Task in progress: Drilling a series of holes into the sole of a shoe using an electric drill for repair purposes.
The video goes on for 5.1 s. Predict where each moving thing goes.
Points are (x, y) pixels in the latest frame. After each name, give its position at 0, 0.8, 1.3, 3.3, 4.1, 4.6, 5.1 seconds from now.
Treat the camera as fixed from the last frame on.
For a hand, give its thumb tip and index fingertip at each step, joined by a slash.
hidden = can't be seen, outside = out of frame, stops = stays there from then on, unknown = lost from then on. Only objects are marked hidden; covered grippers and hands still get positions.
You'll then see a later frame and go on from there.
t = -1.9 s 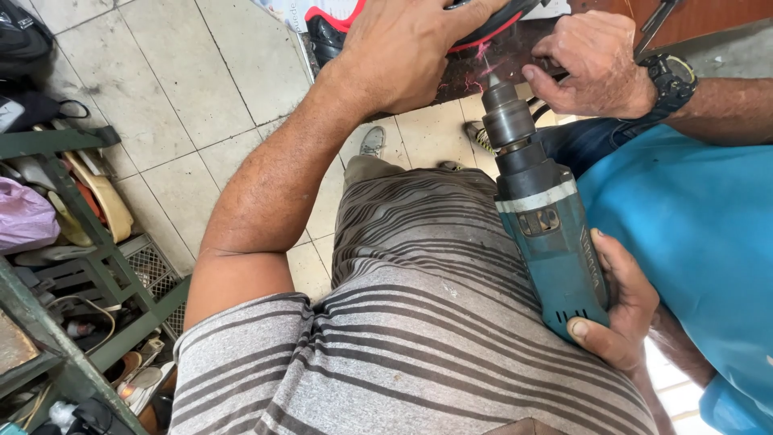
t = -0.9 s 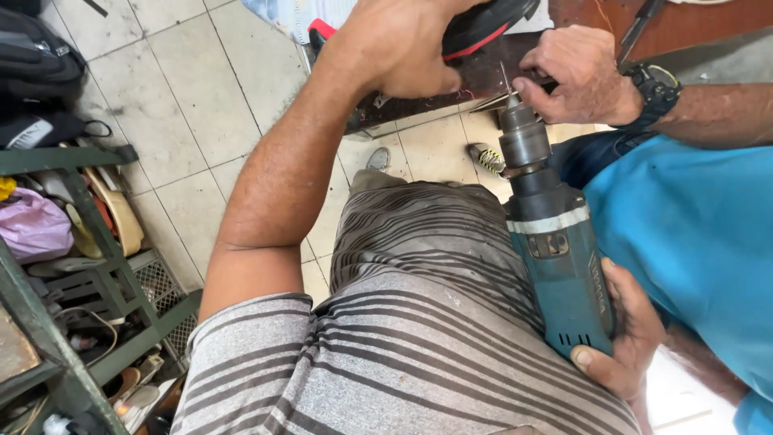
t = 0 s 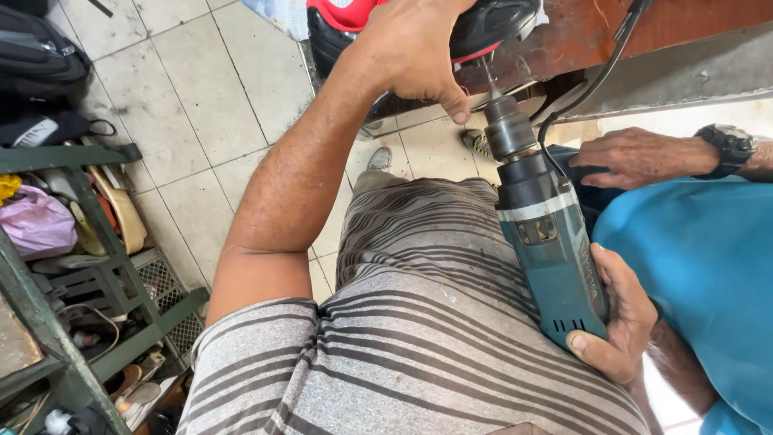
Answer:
teal electric drill: (541, 225) (533, 217) (532, 217) (533, 222) (533, 224) (524, 214) (547, 242)
black and red shoe: (420, 27) (419, 25) (416, 25) (413, 38) (411, 35) (423, 46) (416, 29)
left hand: (460, 122)/(478, 14) (469, 113)/(466, 5) (474, 109)/(461, 13) (462, 119)/(466, 48) (438, 59)/(482, 31) (432, 67)/(510, 14) (451, 70)/(489, 1)
right hand: (577, 334)/(599, 247) (567, 325)/(593, 243) (568, 325)/(592, 242) (566, 331)/(589, 244) (567, 332)/(592, 247) (558, 323)/(582, 239) (580, 356)/(611, 270)

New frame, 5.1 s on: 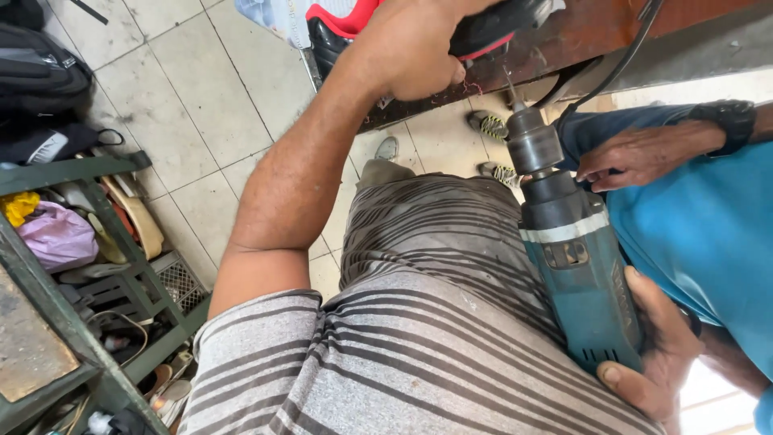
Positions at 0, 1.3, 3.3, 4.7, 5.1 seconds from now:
teal electric drill: (568, 244) (559, 218) (560, 220) (568, 228) (567, 225)
left hand: (459, 70)/outside (466, 62)/outside (465, 61)/(488, 6) unknown
right hand: (607, 363)/(638, 272) (599, 333)/(622, 242) (605, 329)/(625, 243) (619, 336)/(636, 244) (618, 333)/(634, 241)

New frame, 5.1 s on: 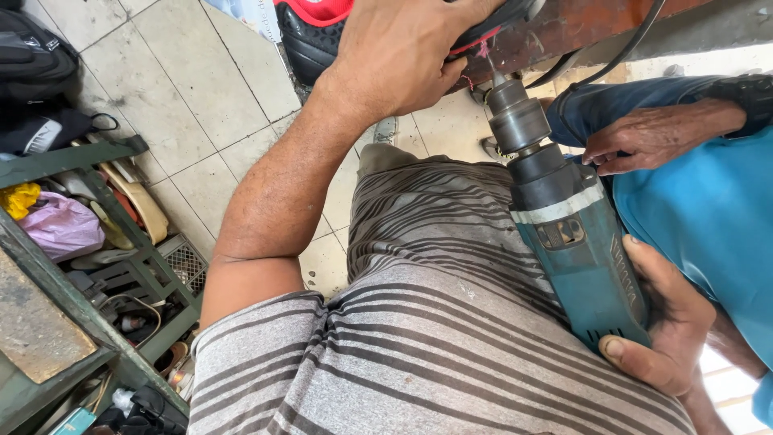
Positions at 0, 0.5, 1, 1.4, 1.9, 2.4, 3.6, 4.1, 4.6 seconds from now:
teal electric drill: (562, 225) (549, 206) (567, 236) (574, 231) (582, 222) (573, 215) (568, 211) (573, 222) (579, 235)
black and red shoe: (405, 24) (409, 27) (408, 22) (405, 11) (400, 16) (408, 9) (403, 9) (403, 15) (400, 26)
left hand: (457, 54)/outside (479, 63)/outside (459, 52)/outside (483, 83)/outside (478, 44)/outside (523, 82)/outside (516, 86)/outside (488, 63)/outside (465, 50)/outside
right hand: (610, 339)/(632, 243) (600, 325)/(621, 231) (613, 355)/(636, 260) (612, 349)/(643, 258) (629, 343)/(650, 245) (621, 329)/(645, 237) (613, 330)/(640, 235) (617, 335)/(645, 240) (632, 360)/(656, 256)

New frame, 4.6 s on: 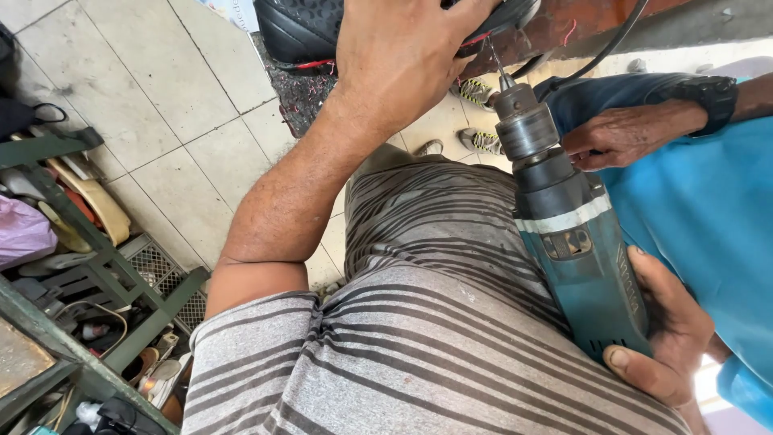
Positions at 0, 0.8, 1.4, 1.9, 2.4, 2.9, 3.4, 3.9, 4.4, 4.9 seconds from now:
teal electric drill: (566, 236) (565, 232) (550, 208) (569, 239) (578, 223) (571, 212) stops
black and red shoe: (389, 22) (391, 18) (395, 15) (393, 8) outside (394, 3) (393, 5) (397, 6) stops
left hand: (455, 48)/outside (453, 45)/outside (483, 55)/outside (477, 63)/outside (520, 36)/outside (517, 53)/outside (522, 51)/outside (534, 53)/outside (534, 51)/outside (533, 59)/outside
right hand: (619, 357)/(639, 255) (616, 352)/(639, 251) (601, 332)/(624, 236) (605, 356)/(631, 267) (620, 344)/(644, 249) (622, 329)/(637, 233) (621, 321)/(636, 227) stops

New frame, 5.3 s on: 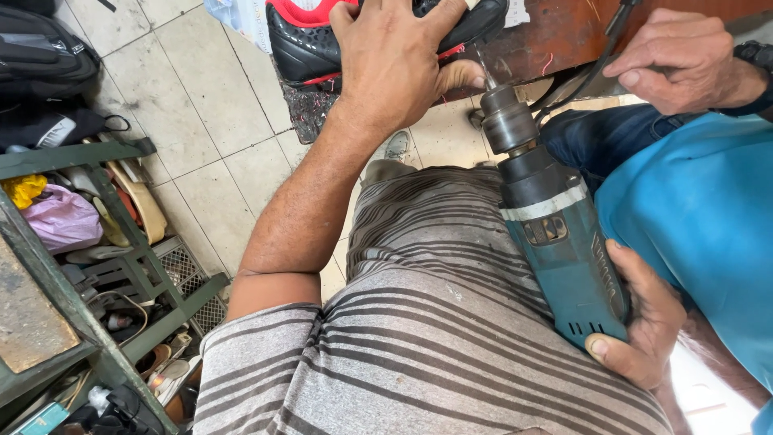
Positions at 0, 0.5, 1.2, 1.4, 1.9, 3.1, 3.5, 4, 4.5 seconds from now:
teal electric drill: (548, 221) (549, 221) (551, 226) (549, 225) (549, 223) (556, 235) (549, 226) (542, 222) (562, 241)
left hand: (492, 82)/outside (495, 84)/(455, 2) (491, 88)/outside (489, 90)/outside (493, 84)/outside (473, 77)/(479, 10) (475, 80)/(479, 12) (480, 86)/(469, 4) (474, 76)/(452, 5)
right hand: (597, 339)/(615, 249) (597, 337)/(615, 249) (601, 341)/(619, 250) (599, 340)/(618, 251) (597, 338)/(616, 249) (610, 350)/(627, 256) (600, 336)/(619, 247) (589, 339)/(610, 251) (596, 358)/(627, 274)

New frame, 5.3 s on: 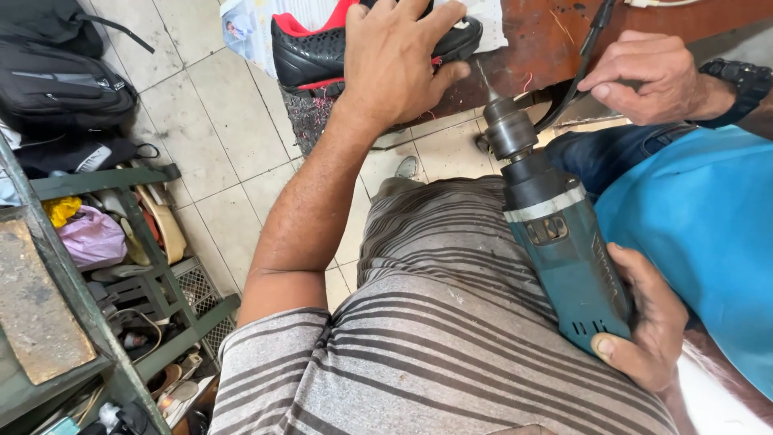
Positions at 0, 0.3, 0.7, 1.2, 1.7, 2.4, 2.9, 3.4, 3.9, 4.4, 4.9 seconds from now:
teal electric drill: (548, 221) (544, 219) (541, 217) (538, 216) (536, 216) (528, 220) (524, 218) (521, 216) (518, 217) (517, 212) (521, 207)
left hand: (468, 67)/(452, 19) (477, 69)/(457, 15) (477, 67)/(454, 18) (478, 66)/(453, 21) (478, 65)/(451, 17) (461, 67)/(449, 14) (457, 72)/(450, 23) (456, 74)/(451, 25) (455, 75)/(454, 22) (450, 88)/(458, 5) (438, 60)/outside
right hand: (602, 336)/(616, 248) (599, 334)/(611, 245) (599, 330)/(612, 244) (596, 328)/(609, 242) (590, 329)/(606, 245) (577, 330)/(596, 250) (573, 326)/(590, 249) (571, 318)/(586, 243) (570, 317)/(585, 241) (570, 315)/(584, 238) (571, 308)/(587, 233)

